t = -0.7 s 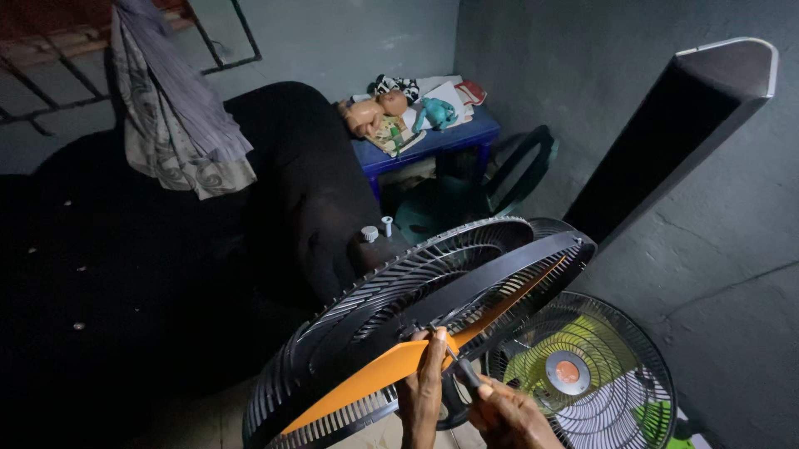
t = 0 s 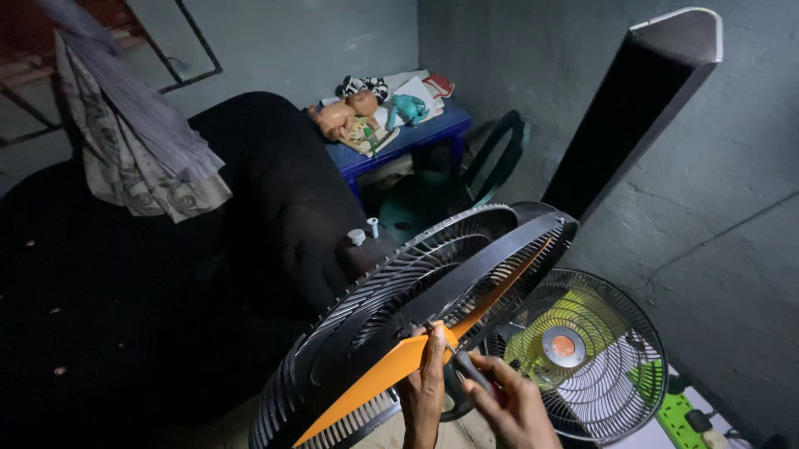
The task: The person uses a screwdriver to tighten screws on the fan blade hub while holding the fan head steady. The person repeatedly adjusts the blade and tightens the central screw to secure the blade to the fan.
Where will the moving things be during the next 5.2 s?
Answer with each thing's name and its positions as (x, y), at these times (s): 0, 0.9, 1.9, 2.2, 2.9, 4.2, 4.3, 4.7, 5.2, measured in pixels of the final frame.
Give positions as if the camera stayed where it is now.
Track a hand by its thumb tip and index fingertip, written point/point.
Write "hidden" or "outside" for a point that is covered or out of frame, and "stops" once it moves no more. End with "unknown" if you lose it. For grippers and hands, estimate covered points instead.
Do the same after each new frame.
screwdriver with grey and orange handle: (468, 368) (458, 372) (454, 382) (456, 384) (437, 375) (425, 376) (425, 373) (431, 379) (426, 372)
left hand: (436, 334)/(437, 335) (430, 339)/(438, 337) (419, 353)/(422, 343) (422, 360)/(426, 337) (414, 347)/(418, 351) (411, 349)/(415, 352) (408, 354)/(413, 347) (412, 353)/(414, 351) (413, 349)/(418, 350)
right hand: (469, 382)/(467, 359) (469, 411)/(465, 363) (457, 399)/(458, 375) (452, 404)/(461, 379) (433, 385)/(446, 366) (420, 389)/(430, 374) (419, 389)/(432, 376) (424, 387)/(433, 380) (426, 405)/(433, 371)

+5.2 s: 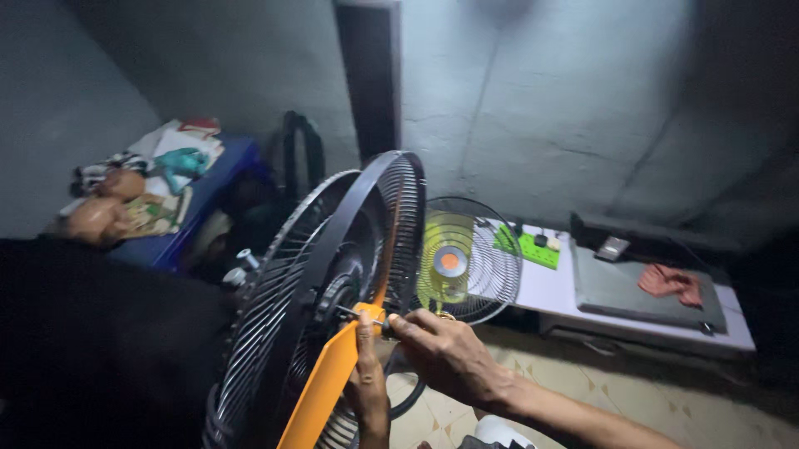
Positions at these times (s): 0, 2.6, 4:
screwdriver with grey and orange handle: (388, 324) (430, 330) (420, 318)
orange fan blade: (365, 318) (384, 331) (385, 325)
left hand: (365, 326)/(368, 324) (384, 314)/(387, 313) (395, 313)/(392, 318)
right hand: (406, 348)/(392, 319) (567, 318)/(501, 314) (436, 318)/(420, 315)

